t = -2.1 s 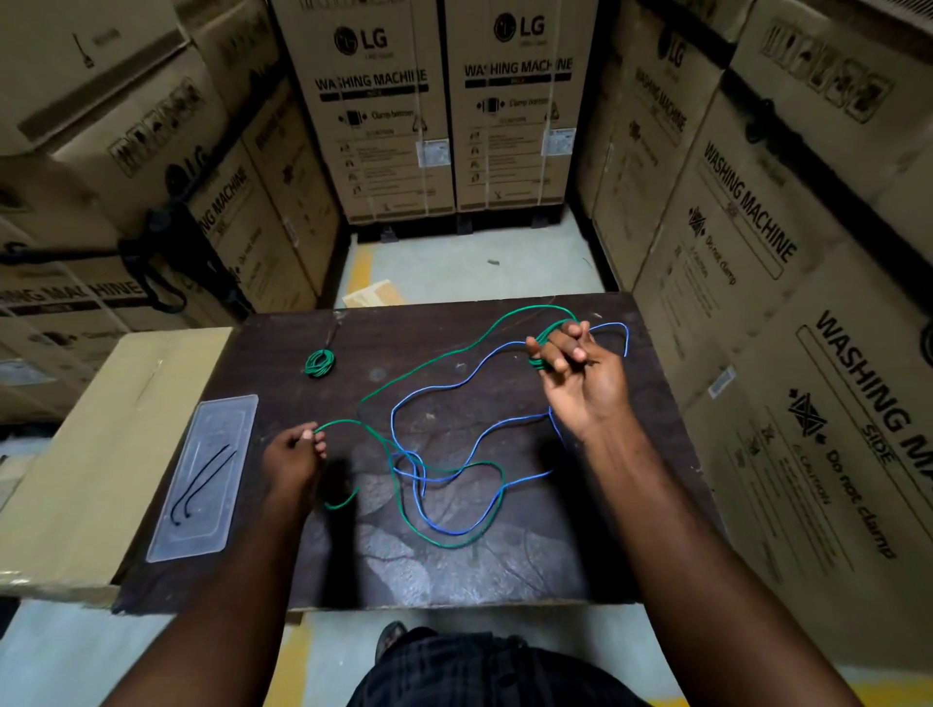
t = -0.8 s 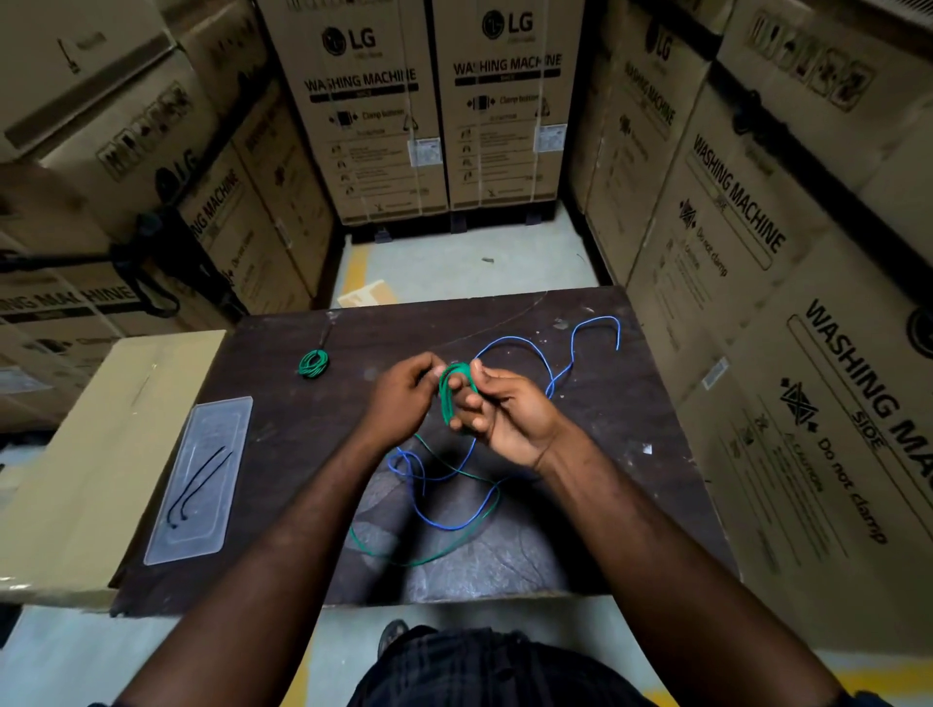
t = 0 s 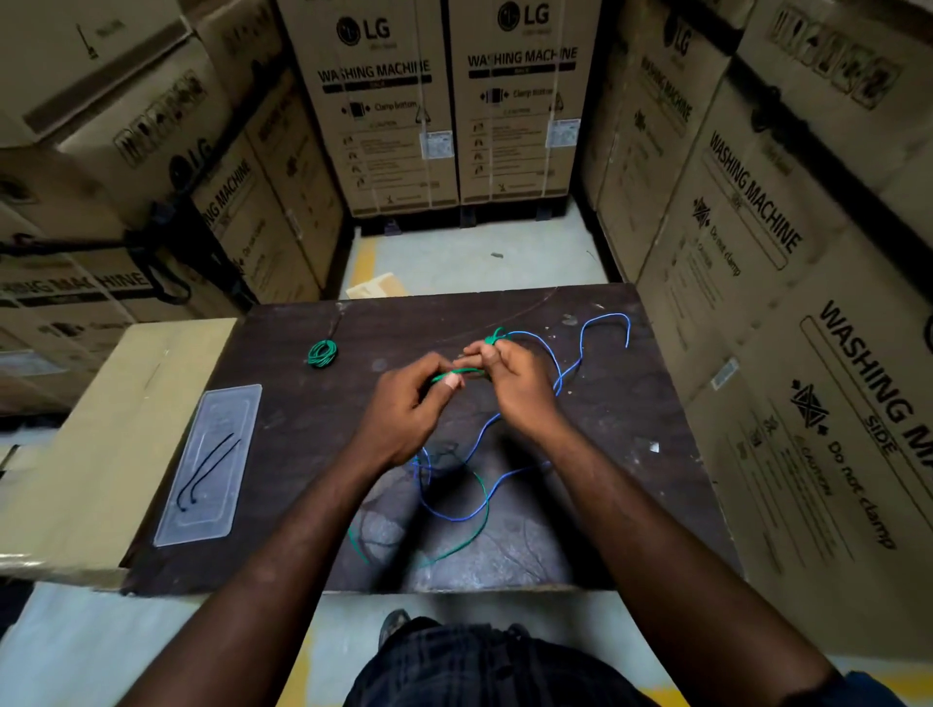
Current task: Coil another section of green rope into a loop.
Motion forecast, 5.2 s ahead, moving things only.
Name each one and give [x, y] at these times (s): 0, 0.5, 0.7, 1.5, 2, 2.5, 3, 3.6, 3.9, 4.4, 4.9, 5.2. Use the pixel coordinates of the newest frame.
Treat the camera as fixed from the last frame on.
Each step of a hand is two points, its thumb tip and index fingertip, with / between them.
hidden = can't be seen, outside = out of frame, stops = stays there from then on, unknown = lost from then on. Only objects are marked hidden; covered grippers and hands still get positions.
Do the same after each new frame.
long green rope: [478, 360] [456, 380] [458, 387] [488, 363] [480, 368] [436, 405] [474, 358] [491, 363] [480, 376] [409, 357] [405, 324] [384, 325]
left hand: [453, 377]/[458, 387] [432, 337]/[428, 340] [430, 342]/[429, 360] [464, 411]/[466, 431] [452, 384]/[452, 398] [411, 336]/[406, 342] [433, 373]/[424, 403] [463, 409]/[455, 433] [428, 374]/[426, 395] [375, 326]/[363, 354] [371, 345]/[366, 374] [361, 363]/[354, 390]
right hand: [483, 344]/[466, 354] [456, 374]/[439, 404] [454, 378]/[432, 391] [475, 354]/[469, 331] [472, 380]/[466, 388] [440, 407]/[431, 443] [494, 332]/[472, 354] [483, 355]/[468, 360] [464, 386]/[475, 405] [419, 362]/[410, 399] [414, 291]/[384, 305] [402, 293]/[375, 296]

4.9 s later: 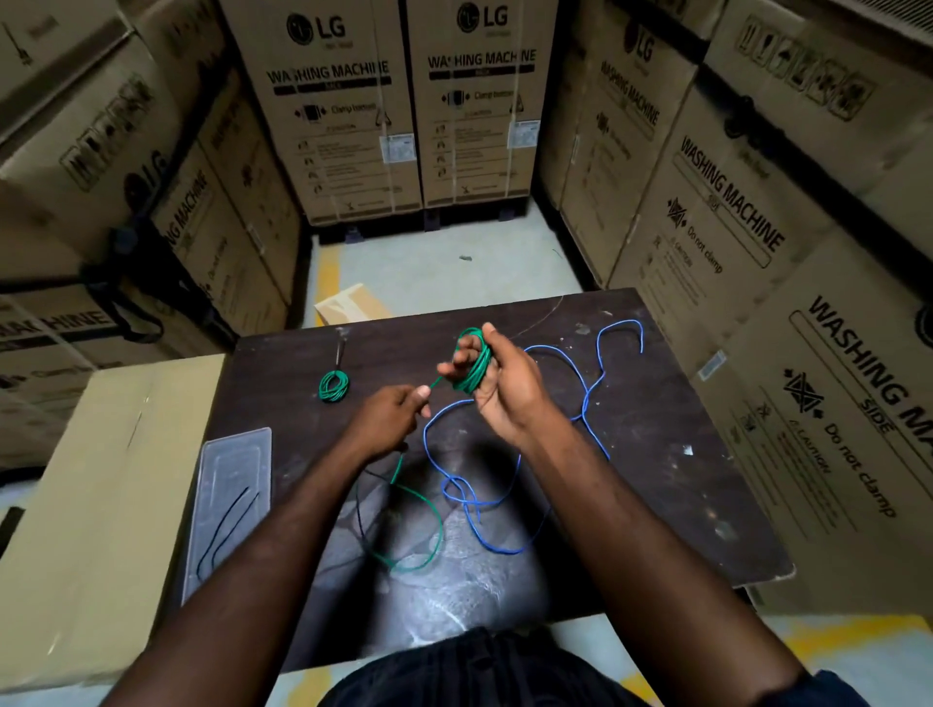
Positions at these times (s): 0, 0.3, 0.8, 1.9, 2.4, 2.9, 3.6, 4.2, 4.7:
long green rope: [471, 361] [445, 364] [418, 365] [422, 354] [430, 367] [396, 417] [443, 364] [481, 370] [452, 395]
left hand: [426, 385]/[425, 416] [420, 405]/[417, 435] [385, 405]/[387, 426] [346, 398]/[354, 412] [377, 448]/[389, 455] [341, 440]/[356, 449] [290, 475]/[306, 481] [317, 488]/[315, 492] [320, 404]/[333, 393]
right hand: [484, 328]/[459, 347] [463, 328]/[434, 334] [410, 368]/[406, 384] [437, 335]/[417, 362] [444, 333]/[416, 339] [374, 437]/[391, 443] [459, 362]/[448, 373] [504, 346]/[494, 354] [452, 378]/[442, 389]

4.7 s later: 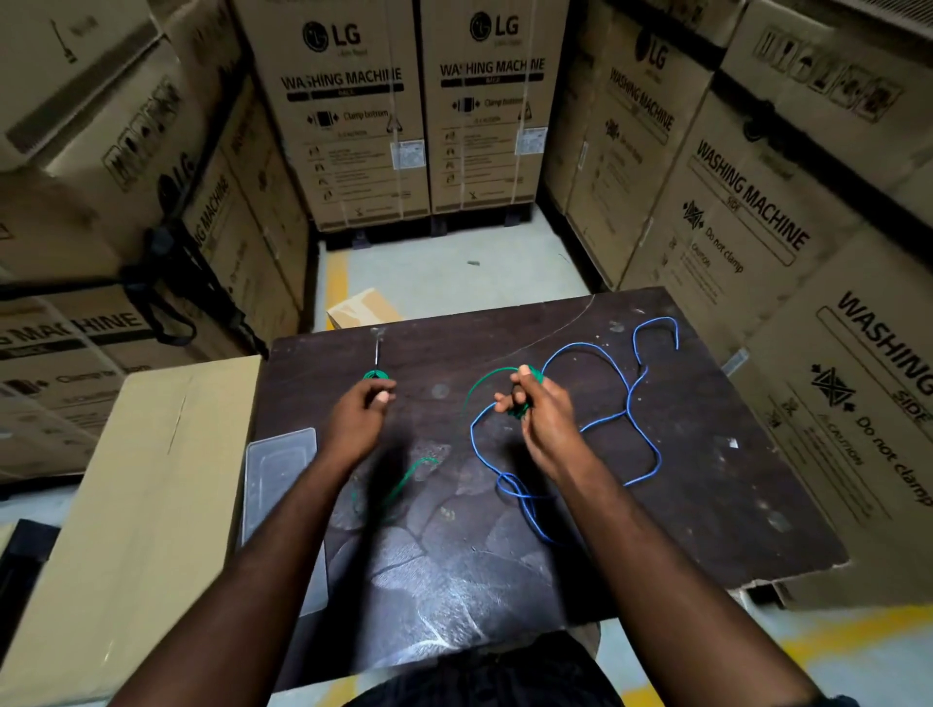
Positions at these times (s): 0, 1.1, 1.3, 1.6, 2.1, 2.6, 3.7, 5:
long green rope: [518, 388] [476, 383] [487, 376] [485, 380] [476, 376] [442, 394] [480, 365] [454, 399]
left hand: [382, 400]/[395, 389] [445, 390]/[453, 407] [451, 412]/[451, 433] [461, 423]/[463, 443] [455, 417]/[453, 439] [412, 346]/[416, 363] [460, 407]/[457, 433] [422, 385]/[433, 397]
right hand: [519, 371]/[512, 381] [487, 353]/[477, 389] [495, 345]/[469, 364] [492, 348]/[467, 357] [466, 375]/[452, 386] [444, 400]/[438, 436] [496, 322]/[469, 336] [457, 378]/[465, 412]

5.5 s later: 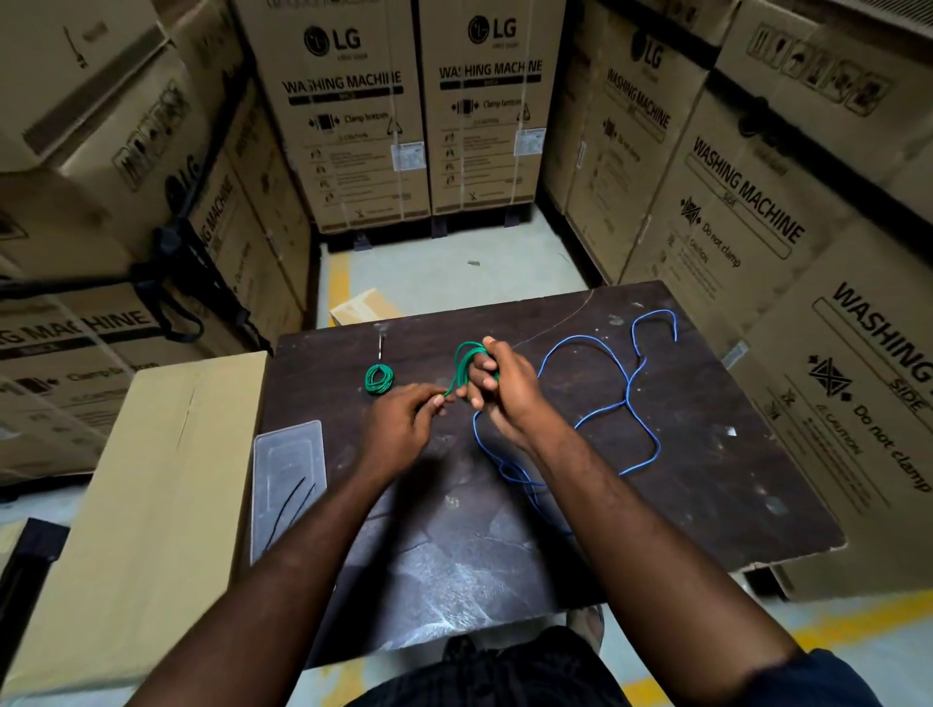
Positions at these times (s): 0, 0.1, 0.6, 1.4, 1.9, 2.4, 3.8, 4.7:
long green rope: [469, 364] [471, 361] [478, 354] [474, 373] [475, 377] [480, 388] [459, 404] [442, 410]
left hand: [439, 396]/[450, 396] [439, 395]/[449, 395] [456, 396]/[459, 398] [463, 381]/[471, 373] [468, 388]/[479, 378] [470, 392]/[483, 375] [447, 389]/[448, 392] [429, 401]/[426, 391]
right hand: [483, 342]/[490, 369] [485, 338]/[490, 364] [490, 329]/[495, 355] [484, 345]/[503, 370] [483, 351]/[504, 377] [486, 357]/[494, 378] [471, 387]/[454, 369] [448, 386]/[443, 376]

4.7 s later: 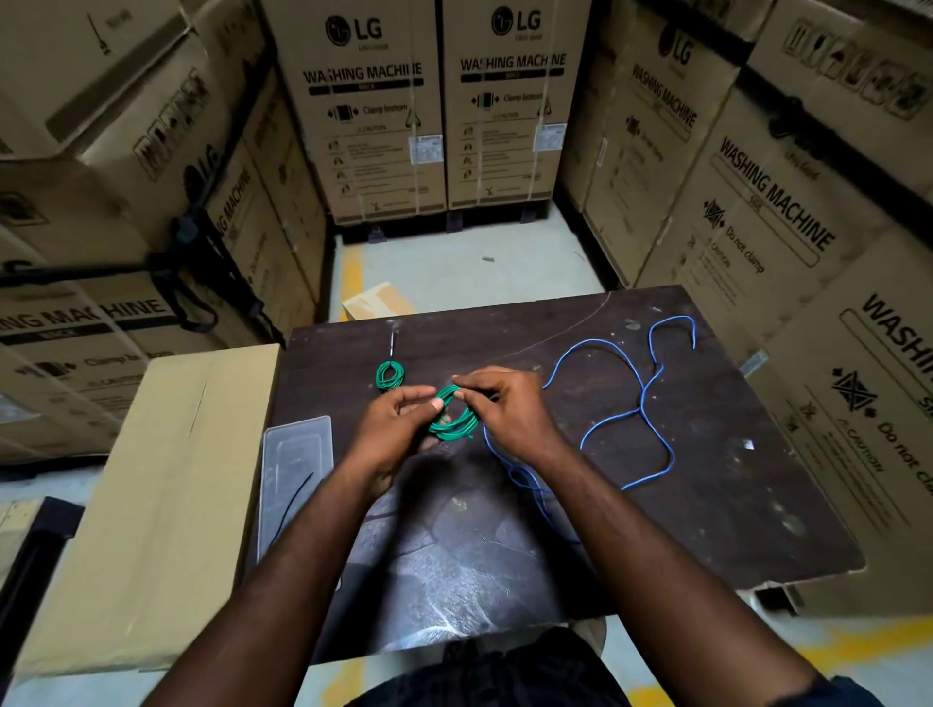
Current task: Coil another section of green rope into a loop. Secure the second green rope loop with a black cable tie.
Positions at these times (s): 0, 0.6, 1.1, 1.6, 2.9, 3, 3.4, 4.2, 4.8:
long green rope: [453, 414] [455, 415] [461, 413] [456, 418] [424, 447] [419, 454] [409, 474] [406, 493] [410, 489]
black cable tie: [299, 514] [299, 514] [299, 514] [299, 514] [299, 514] [299, 514] [298, 513] [222, 573] [296, 494]
left hand: [440, 404]/[438, 394] [445, 401]/[459, 391] [456, 411]/[457, 399] [443, 422]/[448, 409] [389, 441]/[389, 433] [367, 455]/[367, 447] [301, 532]/[306, 530] [292, 561]/[284, 552] [295, 531]/[300, 521]
right hand: [460, 390]/[455, 379] [466, 395]/[458, 382] [472, 390]/[463, 378] [466, 396]/[457, 386] [434, 428]/[426, 417] [428, 434]/[421, 423] [416, 453]/[409, 445] [413, 472]/[405, 465] [418, 469]/[408, 460]

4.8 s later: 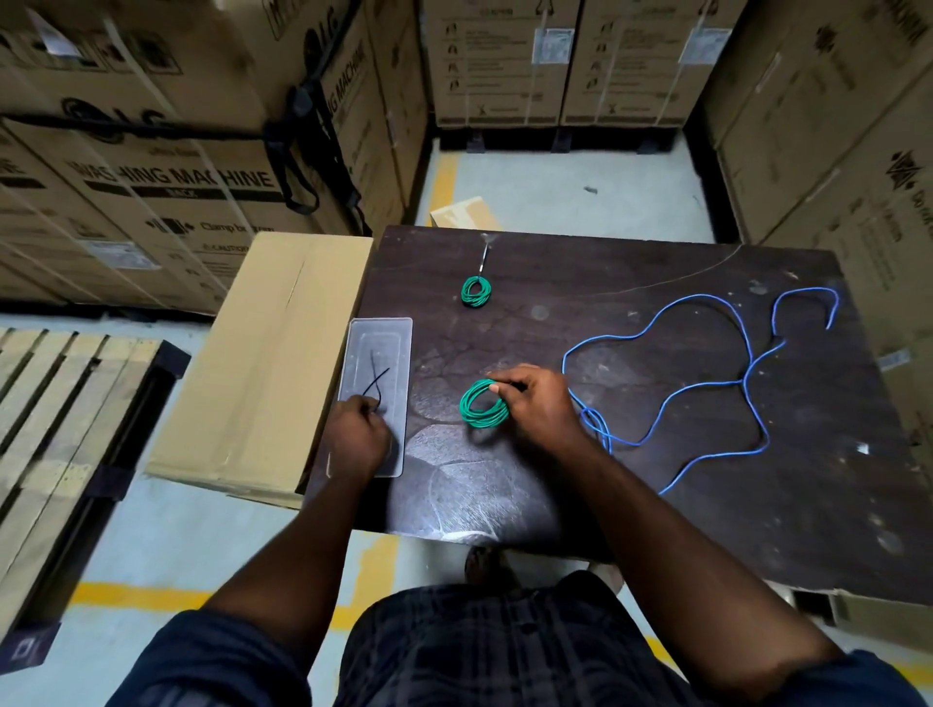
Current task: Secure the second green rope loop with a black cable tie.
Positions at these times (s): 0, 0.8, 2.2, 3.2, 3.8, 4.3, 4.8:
long green rope: [484, 404] [528, 362] [536, 344] [541, 353] [539, 361] [553, 365] [544, 356]
black cable tie: [376, 383] [508, 322] [535, 329] [551, 310] [537, 321] stops
left hand: [369, 417]/[374, 409] [485, 343]/[495, 336] [524, 329]/[519, 322] [526, 324]/[528, 324] [508, 295]/[514, 291] [510, 304]/[528, 295] [505, 305]/[506, 304]
right hand: [496, 387]/[487, 377] [545, 348]/[541, 341] [550, 330]/[547, 321] [546, 342]/[535, 322] [532, 345]/[530, 336] [541, 343]/[536, 343] [538, 332]/[538, 332]

